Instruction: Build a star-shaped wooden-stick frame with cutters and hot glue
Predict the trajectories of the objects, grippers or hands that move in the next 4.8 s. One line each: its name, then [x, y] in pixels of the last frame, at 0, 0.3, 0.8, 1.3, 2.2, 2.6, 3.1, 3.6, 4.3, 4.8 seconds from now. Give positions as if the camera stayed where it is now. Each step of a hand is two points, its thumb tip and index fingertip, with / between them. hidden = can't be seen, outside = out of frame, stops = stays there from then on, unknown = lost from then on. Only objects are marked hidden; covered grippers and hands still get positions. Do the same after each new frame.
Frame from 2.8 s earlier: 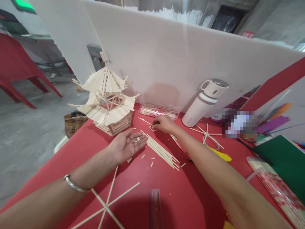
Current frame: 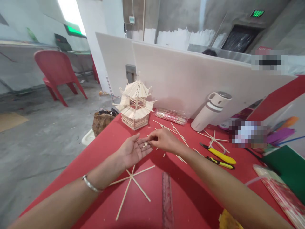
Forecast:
bunch of short wooden stick pieces: [145, 145] [144, 152] [143, 153] [148, 152] [131, 166] [130, 190] [140, 192] hidden hidden [164, 154]
left hand: [141, 136]/[150, 138] [139, 142]/[148, 144] [139, 144]/[146, 146] [142, 143]/[150, 145] [130, 163]/[137, 157] [129, 184]/[135, 179] [140, 192]/[145, 184] [171, 169]/[165, 171] [166, 157]/[167, 158] [163, 149]/[164, 153]
right hand: [151, 142]/[147, 142] [152, 149]/[146, 149] [150, 150]/[145, 150] [155, 149]/[150, 150] [153, 156]/[151, 156] [135, 192]/[128, 186] [162, 209]/[157, 200] outside/[167, 228] [220, 180]/[213, 157] [221, 176]/[219, 159]

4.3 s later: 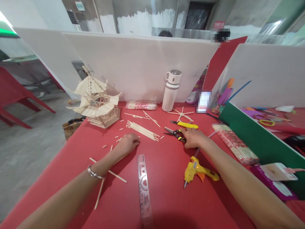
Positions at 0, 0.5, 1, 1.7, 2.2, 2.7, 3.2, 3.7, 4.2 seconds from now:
black and yellow cutters: [180, 135] [180, 134] [182, 123] [163, 161] [159, 171] [141, 183] [137, 184] [133, 187] [132, 184]
thin wooden stick: [140, 117] [140, 117] [140, 117] [143, 125] [147, 135] [125, 166] [119, 169] [113, 175] [111, 171]
left hand: [138, 144]/[139, 145] [134, 139]/[136, 141] [129, 125]/[131, 126] [144, 117]/[144, 119] [144, 138]/[147, 136] [124, 172]/[126, 171] [114, 174]/[116, 181] [111, 179]/[103, 191] [109, 178]/[99, 192]
right hand: [186, 147]/[181, 130] [186, 144]/[184, 131] [190, 123]/[176, 129] [170, 186]/[151, 167] [155, 209]/[148, 184] outside/[143, 173] outside/[141, 172] [133, 223]/[137, 170] [133, 217]/[133, 174]

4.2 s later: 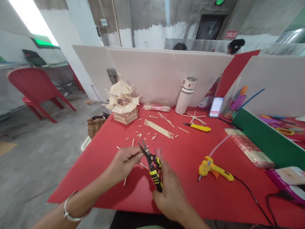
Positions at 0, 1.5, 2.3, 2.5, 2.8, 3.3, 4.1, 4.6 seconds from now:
left hand: [143, 154]/[135, 164] [146, 150]/[139, 161] [148, 154]/[145, 162] [147, 154]/[145, 162] [147, 154]/[145, 162] [150, 155]/[143, 165] [148, 150]/[144, 157] [149, 153]/[145, 161]
right hand: [158, 191]/[156, 159] [164, 192]/[156, 161] [165, 190]/[158, 159] [165, 190]/[158, 160] [164, 189]/[157, 159] [166, 186]/[159, 155] [166, 185]/[159, 156] [166, 185]/[160, 152]

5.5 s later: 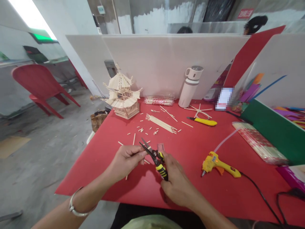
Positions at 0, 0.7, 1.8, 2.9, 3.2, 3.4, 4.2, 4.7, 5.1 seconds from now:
thin wooden stick: [147, 149] [148, 149] [148, 151] [148, 149] [149, 149] [149, 149] [150, 150] [151, 153] [149, 149]
left hand: [148, 153]/[142, 164] [147, 152]/[142, 160] [150, 154]/[142, 163] [149, 152]/[143, 161] [149, 152]/[144, 161] [150, 152]/[146, 160] [151, 152]/[145, 160] [155, 155]/[147, 162] [153, 152]/[150, 154]

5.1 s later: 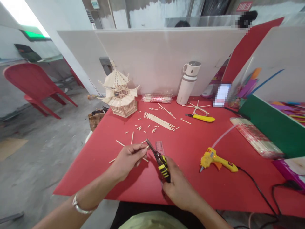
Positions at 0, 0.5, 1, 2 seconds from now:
left hand: [150, 150]/[148, 153] [149, 150]/[145, 156] [149, 149]/[145, 156] [152, 154]/[147, 161]

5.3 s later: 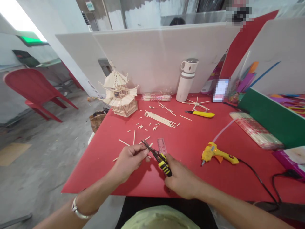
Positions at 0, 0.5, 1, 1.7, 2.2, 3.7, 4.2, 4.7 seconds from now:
black and yellow cutters: [162, 162] hidden hidden [162, 171] [165, 155] [159, 155] [160, 154] hidden
thin wooden stick: [149, 146] [148, 148] [146, 150] [143, 147] [146, 140] [148, 140] [148, 141] [144, 139]
left hand: [152, 151]/[148, 158] [149, 152]/[143, 161] [146, 154]/[142, 161] [145, 147]/[141, 157] [150, 142]/[146, 147] [152, 143]/[146, 150] [151, 145]/[144, 152] [147, 142]/[143, 146]

